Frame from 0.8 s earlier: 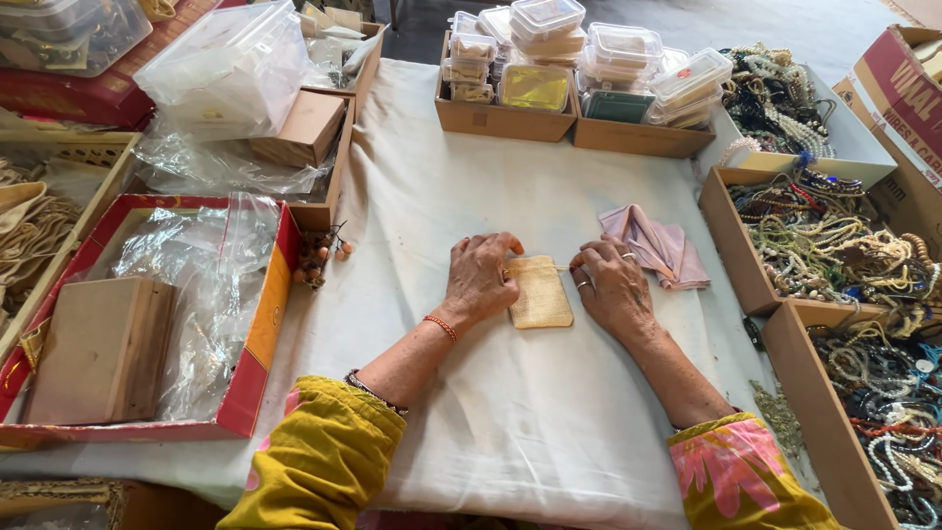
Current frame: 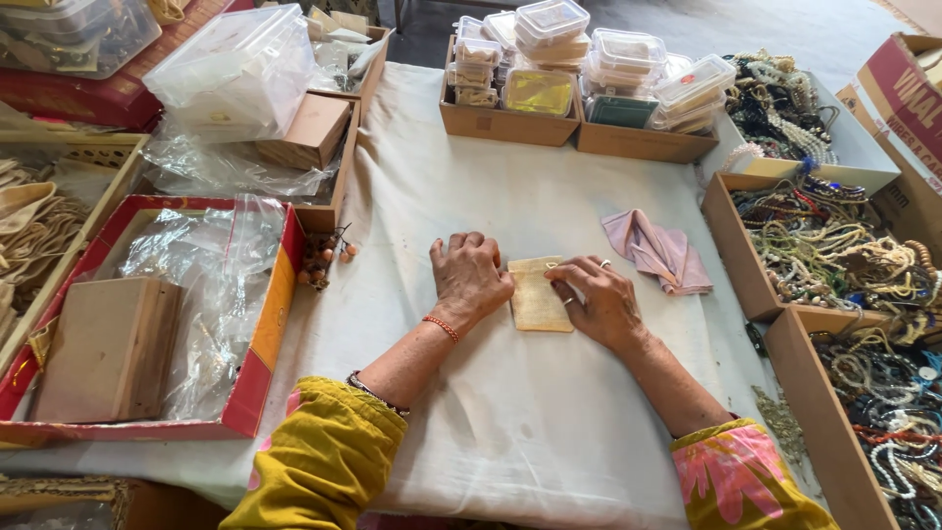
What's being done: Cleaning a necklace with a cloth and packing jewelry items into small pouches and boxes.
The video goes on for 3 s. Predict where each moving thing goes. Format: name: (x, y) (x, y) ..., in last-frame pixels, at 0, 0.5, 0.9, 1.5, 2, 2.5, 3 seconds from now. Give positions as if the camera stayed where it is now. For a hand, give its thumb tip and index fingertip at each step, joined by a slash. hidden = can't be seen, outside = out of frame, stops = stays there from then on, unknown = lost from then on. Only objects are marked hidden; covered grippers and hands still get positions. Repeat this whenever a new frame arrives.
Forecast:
left hand: (500, 276)/(495, 268) (504, 266)/(499, 267) (512, 277)/(526, 281) (507, 278)/(511, 277) (520, 274)/(517, 269) (512, 281)/(524, 251) (521, 285)/(513, 266)

